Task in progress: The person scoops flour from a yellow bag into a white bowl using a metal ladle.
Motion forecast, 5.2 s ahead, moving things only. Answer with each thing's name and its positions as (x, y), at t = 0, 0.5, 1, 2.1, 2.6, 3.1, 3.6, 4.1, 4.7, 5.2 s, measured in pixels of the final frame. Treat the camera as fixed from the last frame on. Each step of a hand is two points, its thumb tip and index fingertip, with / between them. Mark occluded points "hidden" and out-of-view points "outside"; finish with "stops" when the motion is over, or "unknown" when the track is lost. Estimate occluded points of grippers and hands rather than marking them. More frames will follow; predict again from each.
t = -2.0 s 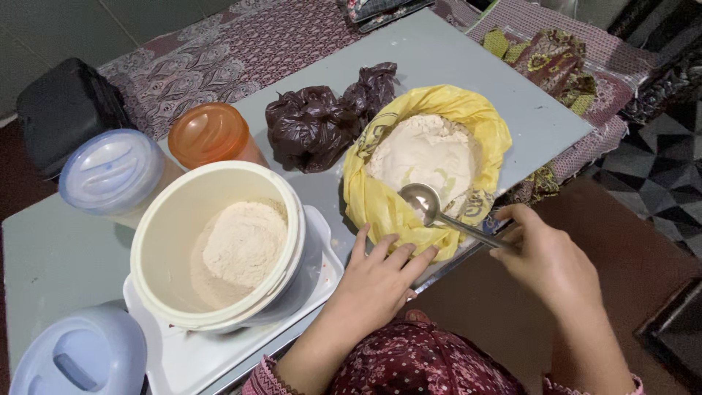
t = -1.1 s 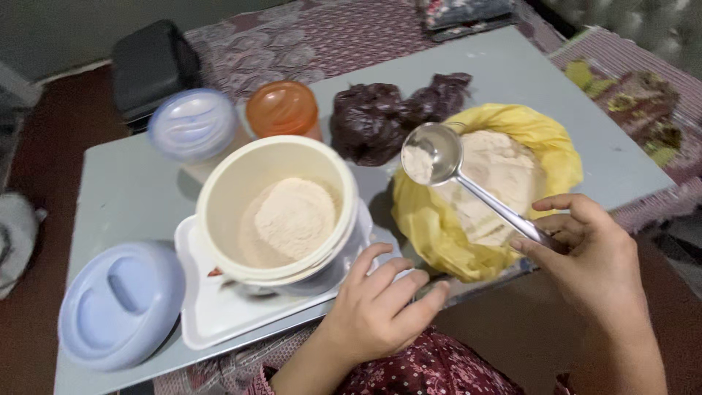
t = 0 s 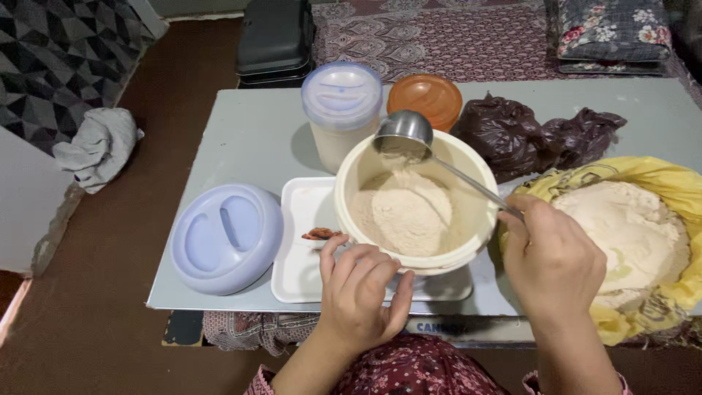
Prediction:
metal ladle: (430, 155) (433, 155) (577, 159) (668, 275) (647, 282) (606, 286) (604, 293) (597, 289) (621, 252) (538, 198)
left hand: (408, 274)/(395, 263) (418, 281)/(408, 272) (496, 329)/(505, 328) (571, 334)/(590, 284) (553, 326)/(580, 279) (542, 328)/(571, 283) (536, 329)/(571, 286) (541, 329)/(573, 284) (557, 328)/(576, 290) (492, 308)/(494, 301)
right hand: (507, 213)/(516, 211) (523, 209)/(519, 207) (634, 254)/(651, 253) outside outside (666, 381)/(674, 335) (659, 369)/(694, 334) (646, 363)/(681, 337) (673, 346)/outside (608, 279)/(642, 261)

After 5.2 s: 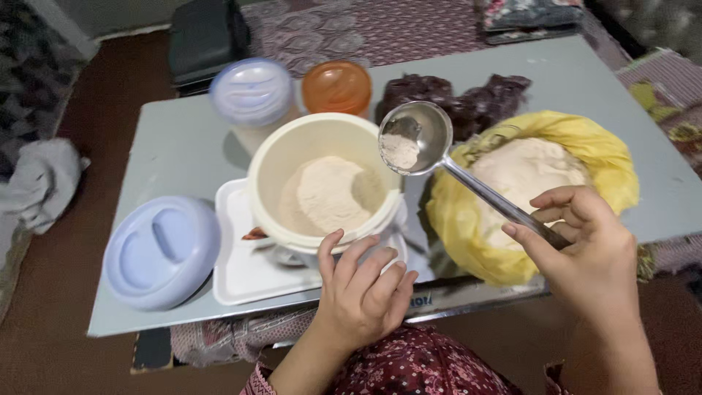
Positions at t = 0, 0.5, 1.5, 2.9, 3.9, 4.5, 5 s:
metal ladle: (445, 160) (378, 147) (427, 120) (555, 191) (519, 233) (520, 233) (548, 200)
left hand: (409, 272)/(399, 264) (351, 265)/(332, 255) (387, 290)/(383, 280) (469, 305)/(493, 297) (470, 315)/(499, 309) (471, 316)/(499, 310) (463, 311)/(487, 303)
right hand: (513, 226)/(539, 204) (447, 192)/(464, 179) (494, 182)/(507, 181) (603, 254)/(616, 225) (569, 296)/(591, 245) (567, 295)/(598, 262) (593, 279)/(635, 257)

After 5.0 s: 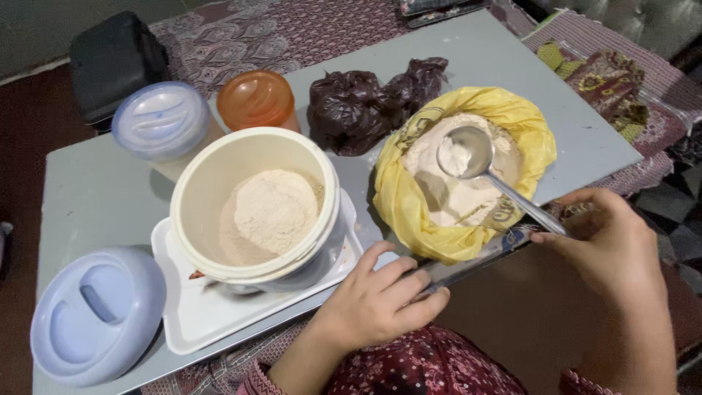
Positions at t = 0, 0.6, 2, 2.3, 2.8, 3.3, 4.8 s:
metal ladle: (487, 173) (386, 145) (243, 189) (300, 155) (457, 126) (497, 141) (474, 204)
left hand: (423, 304)/(443, 292) (351, 281)/(336, 278) (295, 289)/(267, 288) (329, 283)/(310, 284) (420, 269)/(411, 259) (446, 259)/(443, 244) (438, 267)/(439, 252)
right hand: (538, 240)/(569, 211) (463, 204)/(479, 172) (354, 194)/(339, 182) (396, 185)/(401, 166) (529, 184)/(552, 164) (547, 191)/(548, 169) (557, 251)/(538, 206)

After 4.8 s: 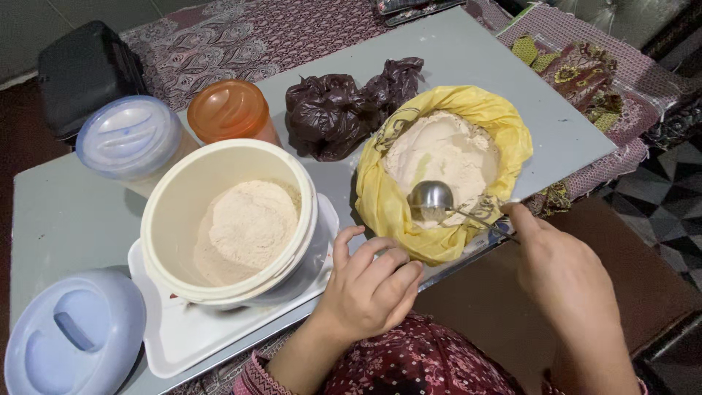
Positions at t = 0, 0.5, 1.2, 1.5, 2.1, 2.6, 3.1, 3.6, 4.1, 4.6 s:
metal ladle: (453, 210) (446, 224) (445, 221) (448, 221) (453, 217) (459, 183) (374, 160) (287, 171) (292, 168) (297, 179)
left hand: (418, 278)/(416, 265) (411, 295)/(408, 283) (414, 297)/(412, 285) (414, 299)/(415, 284) (421, 301)/(423, 287) (412, 306)/(412, 294) (344, 294)/(326, 298) (287, 304)/(264, 306) (278, 304)/(252, 307) (292, 303)/(269, 305)
right hand: (536, 252)/(514, 208) (508, 265)/(513, 214) (500, 250)/(516, 211) (499, 267)/(517, 219) (507, 257)/(517, 224) (517, 240)/(534, 212) (443, 215)/(464, 179) (367, 206)/(381, 171) (380, 186)/(385, 175) (390, 188)/(388, 186)

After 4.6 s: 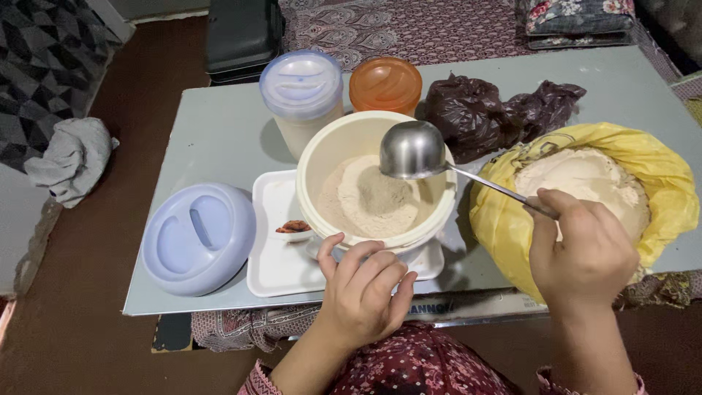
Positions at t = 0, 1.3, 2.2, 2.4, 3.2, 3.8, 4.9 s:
metal ladle: (448, 165) (652, 213) (633, 228) (630, 234) (567, 257) (563, 260) (546, 183)
left hand: (411, 275)/(401, 268) (560, 276)/(561, 252) (582, 288)/(585, 250) (582, 292)/(585, 252) (545, 304)/(562, 270) (531, 308)/(549, 281) (466, 288)/(469, 289)
right hand: (545, 205)/(548, 202) outside outside (694, 293)/outside (642, 316)/(653, 272) (613, 319)/(644, 287) (613, 262)/(643, 232)

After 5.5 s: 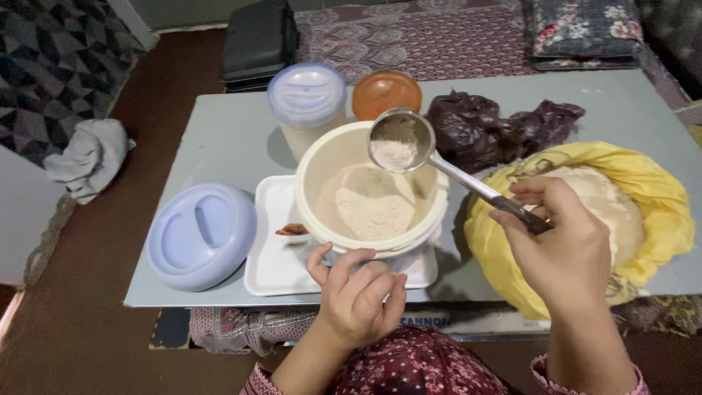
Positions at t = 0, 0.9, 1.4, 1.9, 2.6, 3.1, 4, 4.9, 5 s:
metal ladle: (431, 158) (419, 182) (521, 174) (610, 210) (599, 219) (596, 234) (563, 278) (557, 277) (557, 277)
left hand: (401, 275)/(393, 275) (393, 281)/(385, 282) (449, 306)/(453, 302) (515, 310)/(522, 270) (525, 305)/(535, 263) (521, 309)/(532, 266) (508, 320)/(522, 278) stops
right hand: (498, 216)/(521, 195) (510, 213)/(536, 206) (587, 232)/(639, 226) (671, 278)/outside (651, 280)/(669, 260) (648, 300)/(671, 271) (625, 343)/(649, 297) (610, 336)/(644, 308) (607, 336)/(644, 307)

